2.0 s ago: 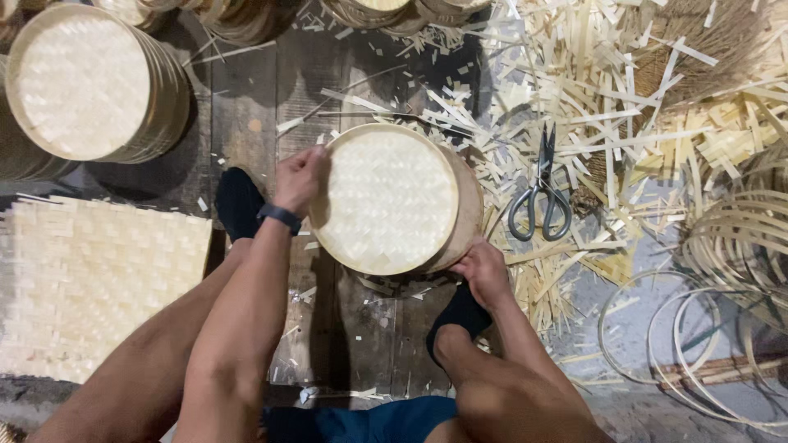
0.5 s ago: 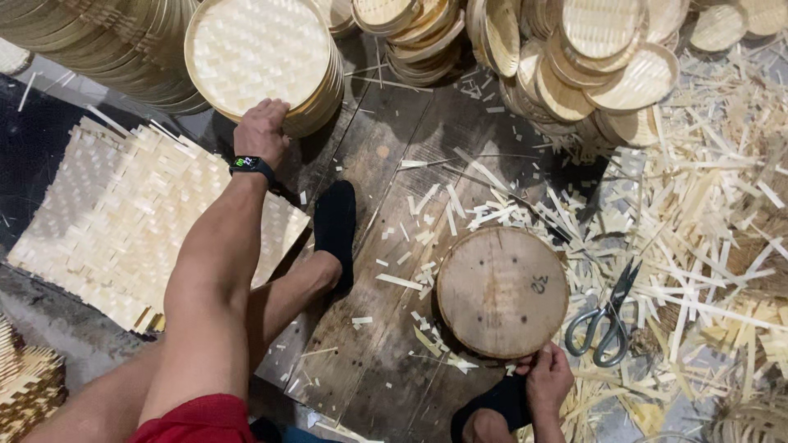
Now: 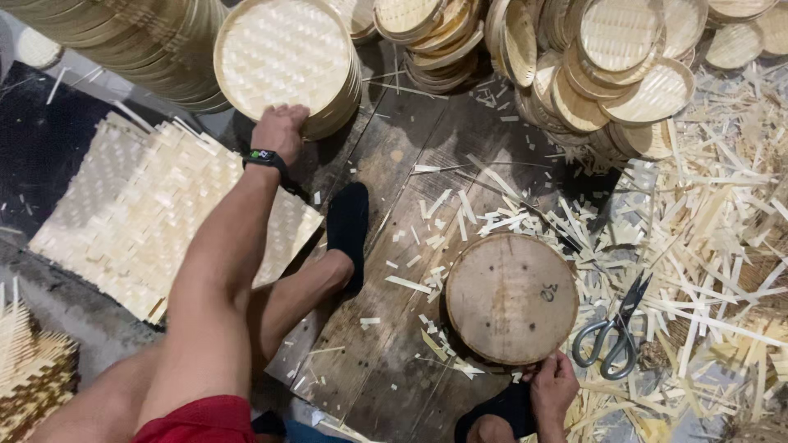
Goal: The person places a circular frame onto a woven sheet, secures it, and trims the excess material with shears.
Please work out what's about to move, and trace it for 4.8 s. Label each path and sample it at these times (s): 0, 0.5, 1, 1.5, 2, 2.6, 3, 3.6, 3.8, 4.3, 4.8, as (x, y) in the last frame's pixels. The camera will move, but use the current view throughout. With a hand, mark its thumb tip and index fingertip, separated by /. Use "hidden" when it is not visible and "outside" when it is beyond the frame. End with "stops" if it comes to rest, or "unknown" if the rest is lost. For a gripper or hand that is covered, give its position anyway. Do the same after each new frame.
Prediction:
round woven bamboo tray: (283, 59) (294, 72) stops
woven bamboo sheet: (197, 221) (184, 226) (116, 195) (174, 229) (475, 263) (482, 276) (483, 283) (485, 271) stops
thin bamboo hoop: outside outside outside outside outside outside outside outside outside (700, 394) (548, 306)
left hand: (293, 126)/(306, 106) (287, 275)/(259, 228) (118, 201)/(132, 208) (142, 214)/(161, 200) (465, 345)/(483, 315) (422, 252)/(413, 243) (417, 255)/(407, 246) (402, 225)/(391, 213) (399, 224)/(386, 212) (525, 279)/(534, 270) (507, 258)/(510, 278)
right hand: (549, 352)/(541, 350) (508, 343)/(493, 349) (506, 355)/(495, 355) (516, 349)/(504, 346) (568, 345)/(555, 327) (534, 312)/(537, 311) (533, 318)/(539, 317) outside outside outside (718, 374)/(675, 374)

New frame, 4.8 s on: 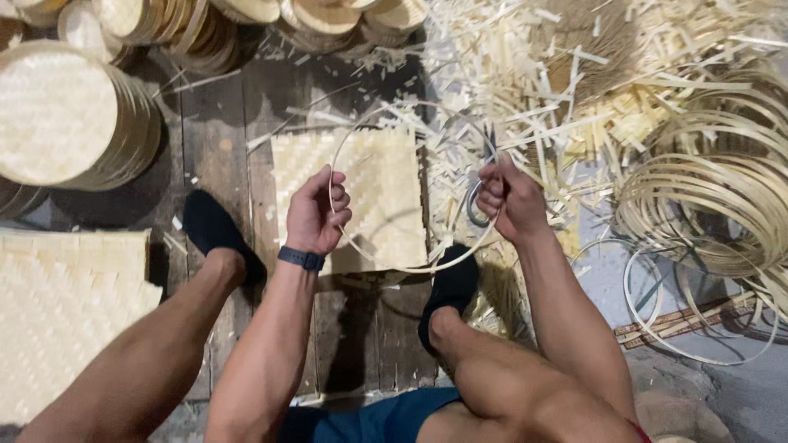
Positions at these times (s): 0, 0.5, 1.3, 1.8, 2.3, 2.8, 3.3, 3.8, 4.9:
woven bamboo sheet: (351, 201) (351, 201) (351, 201) (351, 201) (351, 201) (351, 201) (351, 201) (351, 201) (361, 183)
thin bamboo hoop: (414, 191) (396, 168) (404, 176) (384, 161) (362, 197) (361, 201) (359, 200) (362, 201) (366, 199)
left hand: (324, 168)/(337, 182) (299, 168)/(309, 186) (309, 188)/(318, 210) (281, 181)/(284, 164) (295, 204)/(288, 198) (295, 204)/(288, 201) (294, 206)/(288, 204) (297, 211)/(292, 208) (341, 139)/(343, 128)
right hand: (510, 154)/(489, 174) (492, 138)/(468, 158) (490, 155)/(480, 176) (465, 159)/(466, 143) (416, 187)/(421, 181) (415, 189)/(418, 185) (413, 190)/(418, 185) (415, 192)/(419, 188) (331, 254)/(325, 220)

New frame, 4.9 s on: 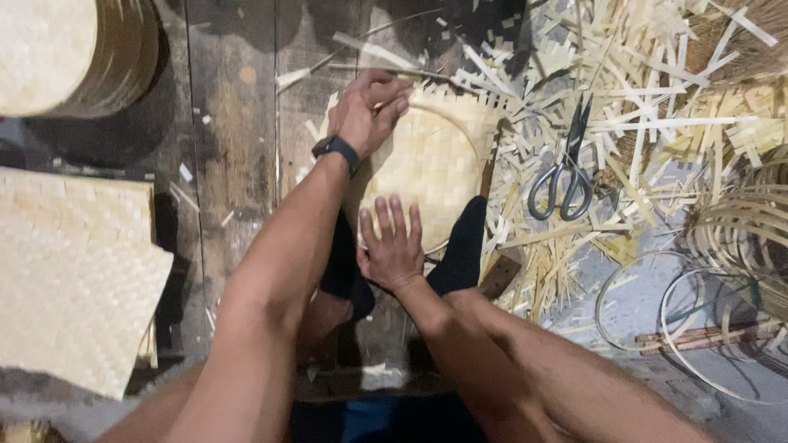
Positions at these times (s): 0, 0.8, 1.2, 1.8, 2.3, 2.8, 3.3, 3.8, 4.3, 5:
woven bamboo sheet: (416, 170) (406, 189) (403, 190) (398, 181) (404, 180) (410, 159) (399, 181) (418, 186) (436, 124) (472, 140)
thin bamboo hoop: (412, 178) (404, 193) (401, 191) (397, 184) (403, 183) (410, 162) (398, 182) (413, 187) (416, 208) (430, 210)
round wooden mold: hidden hidden hidden hidden hidden hidden hidden (415, 189) (418, 207) (431, 209)
left hand: (402, 108)/(407, 90) (406, 107)/(394, 122) (400, 97)/(383, 115) (361, 110)/(351, 119) (363, 117)/(358, 114) (307, 168)/(290, 156) (307, 167)/(328, 166) (331, 152)/(338, 148) (407, 218)/(394, 194) (402, 225)/(396, 177)
right hand: (363, 248)/(364, 211) (431, 106)/(431, 116) (452, 121)/(448, 145) (428, 153)/(460, 124) (358, 258)/(361, 215) (638, 208)/(663, 200) (458, 206)/(467, 194) (505, 188)/(480, 183) (452, 207)/(455, 167) (451, 205)/(448, 172)

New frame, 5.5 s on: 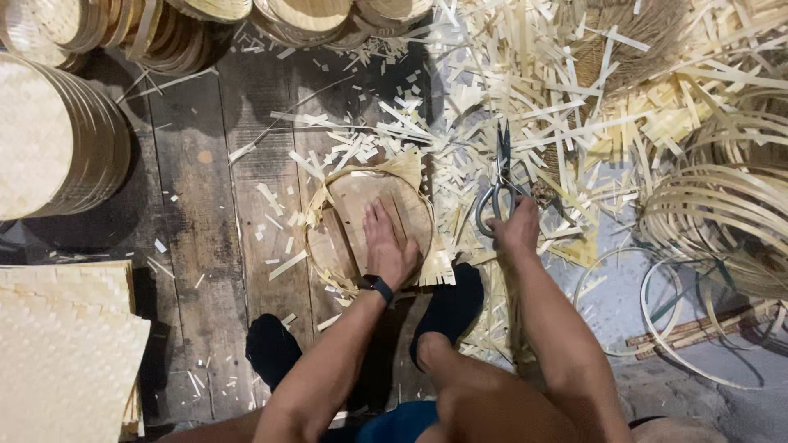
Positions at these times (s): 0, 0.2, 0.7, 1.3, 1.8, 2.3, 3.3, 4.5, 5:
woven bamboo sheet: (404, 170) (404, 170) (406, 170) (410, 169) (414, 168) (416, 179) (370, 168) (353, 176) (295, 234)
dark metal shears: (502, 185) (504, 204) (439, 225) (441, 214) (446, 219) (451, 204) (450, 196) (445, 197) (438, 192)
left hand: (414, 236)/(375, 198) (407, 234)/(376, 197) (407, 231)/(375, 194) (409, 235)/(377, 192) (409, 237)/(375, 193) (400, 244)/(384, 194) (385, 261)/(401, 223) (378, 278)/(383, 249) (411, 222)/(354, 196)
right hand: (493, 218)/(510, 205) (491, 228)/(504, 222) (442, 236)/(467, 225) (454, 232)/(456, 231) (458, 233)/(473, 241) (471, 219)/(478, 202) (465, 210)/(482, 191) (463, 207)/(470, 205) (456, 208)/(466, 203)

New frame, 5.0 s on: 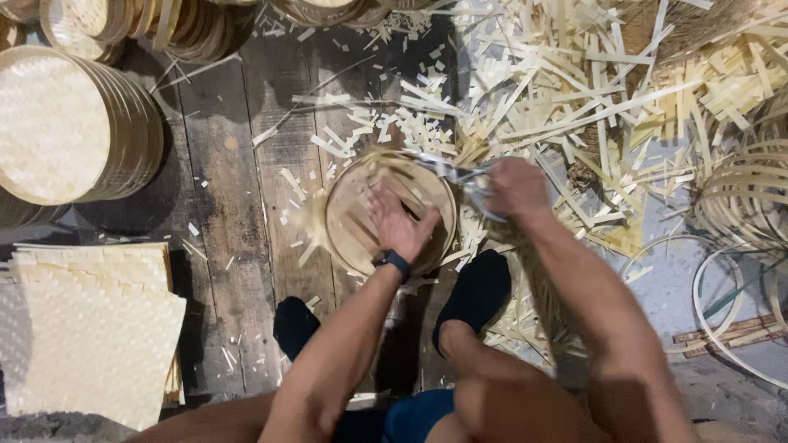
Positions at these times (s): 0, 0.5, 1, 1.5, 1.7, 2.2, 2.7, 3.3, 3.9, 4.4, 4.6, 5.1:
woven bamboo sheet: (318, 219) (322, 187) (347, 154) (396, 138) (399, 137) (427, 148) hidden hidden hidden hidden hidden hidden
thin bamboo hoop: (390, 215) (389, 216) (390, 218) (390, 217) (393, 217) (394, 219) (393, 217) (393, 221) (393, 222) (398, 224) (405, 228) (402, 231)
round wooden mold: (390, 215) (389, 216) (389, 218) (389, 217) (392, 217) (394, 219) (393, 217) (393, 221) (393, 222) (400, 223) (408, 226) (406, 229)
dark metal shears: (465, 176) (471, 180) (472, 181) (472, 179) (454, 176) (454, 175) (451, 174) (452, 178) (468, 185) (529, 170) (532, 175) (532, 175)
left hand: (436, 208)/(378, 181) (437, 236)/(397, 185) (422, 256)/(412, 196) (414, 254)/(422, 202) (423, 249)/(436, 207) (418, 263)/(435, 234) (413, 272)/(422, 256) (431, 207)/(373, 190) (437, 235)/(390, 186) (404, 158)/(394, 143) (424, 168)/(414, 163) (407, 158)/(401, 153)
right hand: (484, 193)/(496, 188) (488, 192)/(496, 190) (492, 196)/(503, 190) (494, 198)/(506, 186) (466, 187)/(475, 172) (471, 186)/(482, 173) (469, 186)/(494, 170) (474, 187)/(482, 186) (483, 198)/(501, 193) (523, 205)/(548, 183) (461, 219)/(469, 215) (457, 220)/(465, 222)

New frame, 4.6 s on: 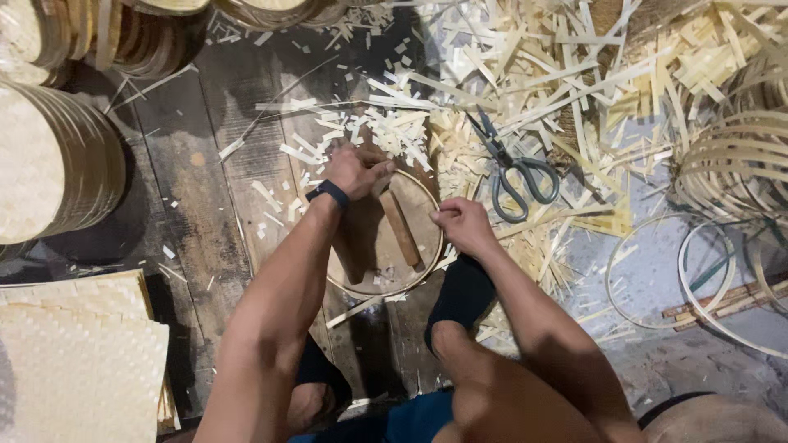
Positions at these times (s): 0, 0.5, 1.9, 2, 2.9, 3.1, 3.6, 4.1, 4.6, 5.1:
woven bamboo sheet: hidden hidden hidden hidden (329, 182) (276, 184) (342, 197) (354, 192) (365, 188) (239, 183)
thin bamboo hoop: (379, 230) (377, 233) (366, 202) (359, 196) (329, 182) (276, 184) (342, 197) (354, 192) (365, 188) (239, 183)
round wooden mold: (379, 230) (376, 234) (367, 201) (361, 195) (418, 227) (412, 223) (426, 214) (422, 246) stops
left hand: (393, 168)/(383, 163) (373, 160)/(368, 154) (331, 243)/(334, 243) (318, 238)/(318, 230) (265, 171)/(273, 154) (171, 157)/(199, 165) (257, 155)/(285, 157) (399, 240)/(390, 216) (365, 278)/(376, 249) (238, 283)/(245, 252)
right hand: (436, 215)/(444, 211) (432, 217)/(441, 218) (420, 232)/(419, 241) (430, 226)/(430, 222) (454, 252)/(444, 209) (444, 241)/(429, 210) (443, 224)/(427, 225) (454, 236)/(450, 225) (449, 232)/(447, 226) (450, 229)/(448, 223)

